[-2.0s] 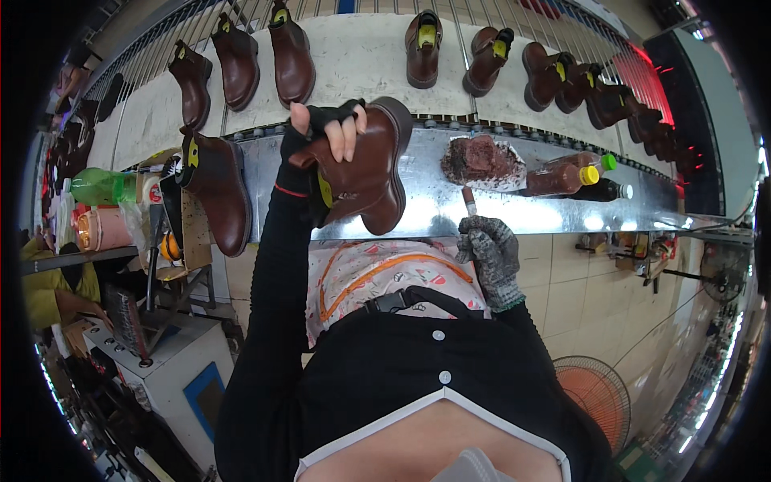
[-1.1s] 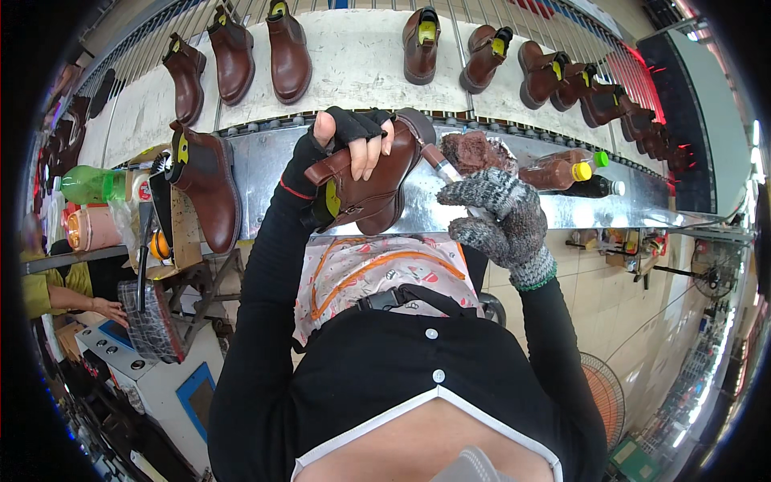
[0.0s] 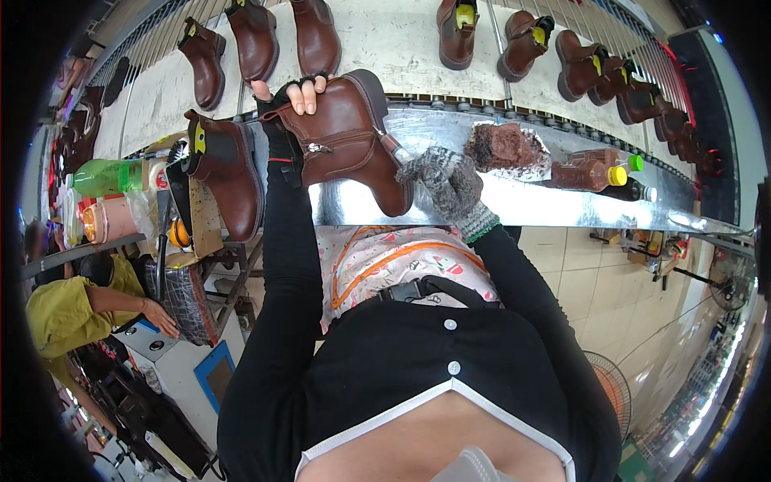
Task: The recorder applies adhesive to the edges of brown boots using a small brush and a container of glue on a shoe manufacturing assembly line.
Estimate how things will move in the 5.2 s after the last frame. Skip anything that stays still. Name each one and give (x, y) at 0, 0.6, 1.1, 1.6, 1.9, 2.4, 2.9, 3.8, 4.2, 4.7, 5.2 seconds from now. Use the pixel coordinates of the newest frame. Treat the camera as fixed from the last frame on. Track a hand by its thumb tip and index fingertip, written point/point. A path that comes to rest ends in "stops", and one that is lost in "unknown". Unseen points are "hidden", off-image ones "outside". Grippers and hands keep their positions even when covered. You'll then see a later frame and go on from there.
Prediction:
brown leather ankle boot: (346, 142) (342, 138) (355, 128) (376, 125) (380, 137) (395, 164) (417, 176) (432, 149) (420, 45) (414, 24) (427, 26)
brown leather ankle boot: (316, 36) (316, 36) (316, 36) (316, 36) (316, 36) (316, 36) (316, 36) (316, 36) (316, 36) (316, 36) (348, 9)
syringe-like glue applicator: (398, 152) (417, 177) (438, 191) (461, 184) (472, 179) (466, 165) (467, 193) (500, 220) (502, 189) (497, 193) (495, 198)
left hand: (263, 89)/(293, 115) (255, 88)/(289, 109) (256, 72)/(301, 83) (330, 53)/(328, 53) (329, 82)/(304, 75) (363, 177)/(319, 158) (406, 216)/(406, 197) (408, 166)/(413, 159) (412, 51)/(412, 45) (413, 5)/outside (354, 27)/(325, 29)
right hand: (420, 169)/(405, 175) (445, 184)/(432, 191) (461, 196)/(444, 203) (513, 171)/(472, 184) (514, 169)/(478, 178) (498, 167)/(465, 175) (493, 199)/(473, 210) (523, 252)/(505, 251) (497, 206)/(503, 195) (488, 201)/(495, 188) (489, 200)/(491, 194)

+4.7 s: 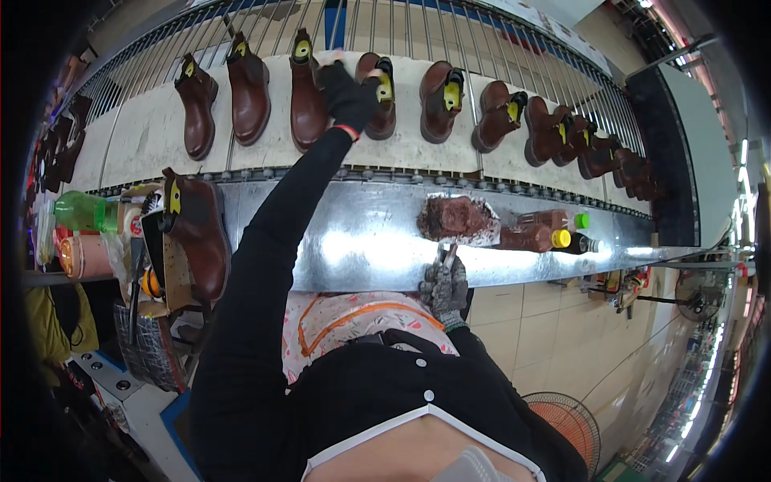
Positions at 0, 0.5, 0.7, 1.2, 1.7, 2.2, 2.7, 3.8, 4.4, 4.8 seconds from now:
brown leather ankle boot: (377, 96) (394, 107) stops
brown leather ankle boot: (307, 94) (313, 95) (309, 107) (328, 213) (339, 230) (347, 246) (367, 269) (347, 248) (312, 204) (312, 199)
syringe-like glue applicator: (449, 258) (448, 262) (446, 260) (448, 257) (456, 254) (450, 255) (456, 264) (410, 252) (377, 247) (380, 252)
left hand: (379, 76)/(335, 53) (323, 91)/(296, 90) (318, 101)/(291, 97) (344, 225)/(317, 199) (328, 137)/(351, 145) (262, 230)/(329, 226) (286, 285)/(349, 264) (251, 238)/(320, 239) (224, 152)/(272, 164) (226, 134)/(269, 147)
right hand: (440, 266)/(447, 252) (442, 265)/(444, 258) (439, 264)/(442, 255) (440, 263)/(442, 252) (446, 272)/(461, 249) (448, 275)/(453, 260) (462, 309)/(461, 282) (425, 292)/(418, 285) (394, 258)/(384, 266) (401, 259)/(387, 267)

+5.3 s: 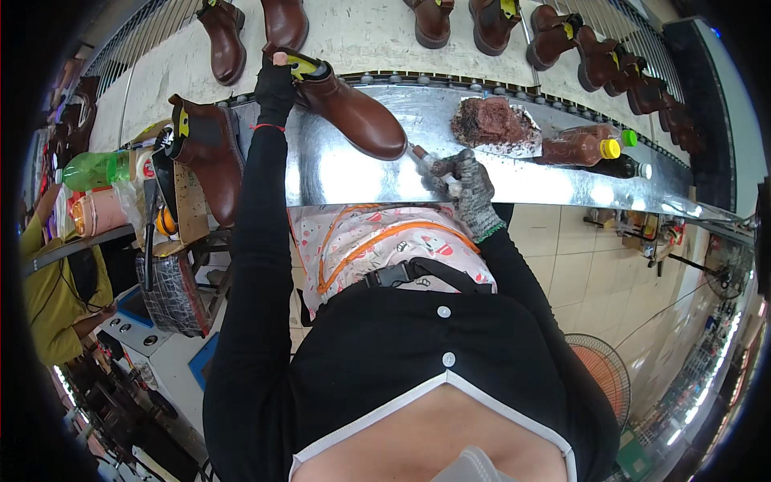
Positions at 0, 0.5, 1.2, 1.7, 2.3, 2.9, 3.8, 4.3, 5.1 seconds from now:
brown leather ankle boot: (343, 106) (355, 118) (377, 146) (389, 145) (398, 134) (376, 63) (396, 0) stops
brown leather ankle boot: (284, 23) (284, 23) (284, 23) (284, 23) (284, 23) (284, 23) (303, 5) (300, 24) (291, 129)
syringe-like glue applicator: (430, 163) (452, 145) (424, 141) (441, 171) (465, 190) (500, 160) (490, 177) stops
left hand: (282, 52)/(284, 51) (310, 97)/(287, 87) (350, 189)/(337, 166) (381, 207)/(369, 170) (390, 171)/(388, 150) (357, 89)/(359, 73) (322, 13)/(282, 13) (313, 23)/(279, 30) (406, 97)/(391, 74)
right hand: (456, 155)/(438, 166) (477, 143)/(455, 154) (440, 152)/(425, 160) (473, 153)/(458, 169) (482, 226)/(472, 220) (489, 180)/(508, 156) (476, 185)/(479, 173) stops

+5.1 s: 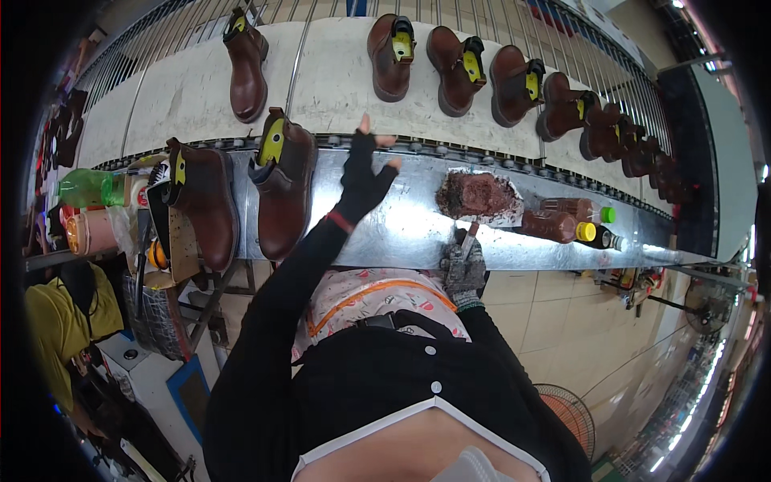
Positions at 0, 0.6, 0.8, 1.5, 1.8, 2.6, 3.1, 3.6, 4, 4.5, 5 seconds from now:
brown leather ankle boot: (283, 183) (283, 183) (283, 183) (283, 183) (282, 182) (338, 203) (352, 214) (368, 225) (370, 223) (342, 203) (315, 174)
syringe-like glue applicator: (469, 239) (469, 239) (469, 239) (478, 247) (476, 235) (463, 233) (456, 247) (440, 241) (435, 236) (405, 221) (379, 214)
left hand: (396, 167)/(385, 142) (433, 119)/(421, 101) (441, 137)/(434, 114) (255, 127)/(257, 107) (254, 91)/(291, 95) (224, 210)/(306, 205) unknown
right hand: (454, 248)/(459, 234) (454, 247)/(459, 234) (455, 248)/(459, 235) (464, 252)/(477, 236) (459, 249)/(479, 229) (459, 252)/(462, 241) (462, 272)/(457, 262) (437, 308)/(442, 266) (439, 297)/(442, 261) (425, 258)/(412, 258) (391, 231)/(391, 233)

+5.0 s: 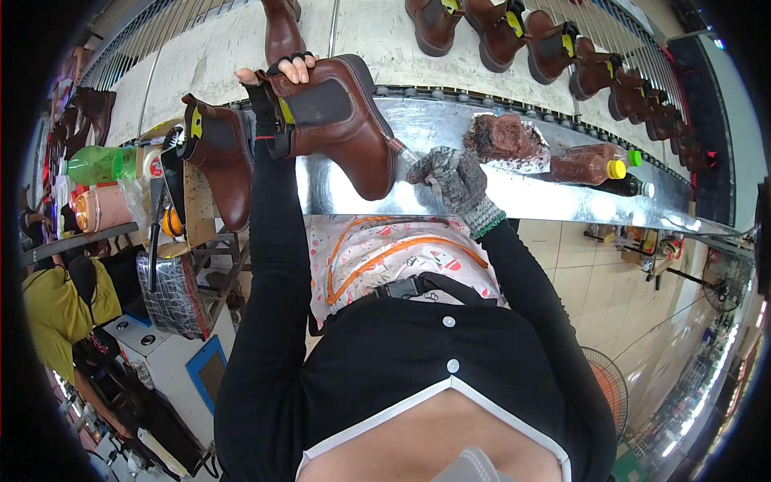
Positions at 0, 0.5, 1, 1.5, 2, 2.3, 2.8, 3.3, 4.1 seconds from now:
brown leather ankle boot: (336, 120) (339, 118) (348, 118) (360, 132) (379, 155) (387, 159) (394, 158) (400, 145) (384, 11)
syringe-like glue applicator: (406, 154) (415, 168) (438, 172) (456, 154) (437, 140) (431, 161) (454, 200) (466, 203) (500, 193)
left hand: (233, 74)/(293, 80) (240, 65)/(290, 74) (280, 67)/(284, 62) (322, 118)/(296, 106) (358, 189)/(332, 164) (370, 223)/(365, 189) (390, 219)/(381, 185) (387, 191)/(388, 165) (391, 12)/(388, 14)
right hand: (420, 169)/(419, 175) (436, 171)/(423, 184) (487, 155)/(446, 176) (493, 144)/(457, 160) (458, 149)/(437, 159) (456, 161)/(434, 177) (486, 194)/(464, 212) (485, 239)/(473, 234) (485, 202)/(503, 185)

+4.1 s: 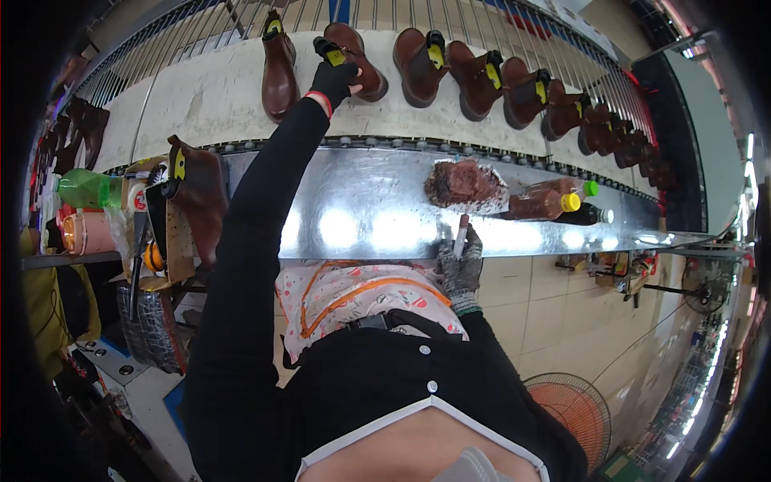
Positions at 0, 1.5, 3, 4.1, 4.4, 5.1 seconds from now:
brown leather ankle boot: (353, 64) (377, 64) stops
brown leather ankle boot: (279, 69) (315, 159) (348, 205) (386, 217) stops
syringe-like glue applicator: (461, 234) (452, 227) (455, 226) (454, 246) (436, 332) (508, 246)
left hand: (359, 63)/(357, 65) (320, 199)/(294, 167) (261, 144)/(312, 195) (425, 247)/(441, 226) (422, 331)/(420, 296) (380, 212)/(362, 194)
right hand: (448, 244)/(464, 226) (437, 238)/(443, 227) (453, 251)/(453, 239) (457, 263)/(466, 224) (481, 370)/(462, 330) (537, 296)/(528, 257)

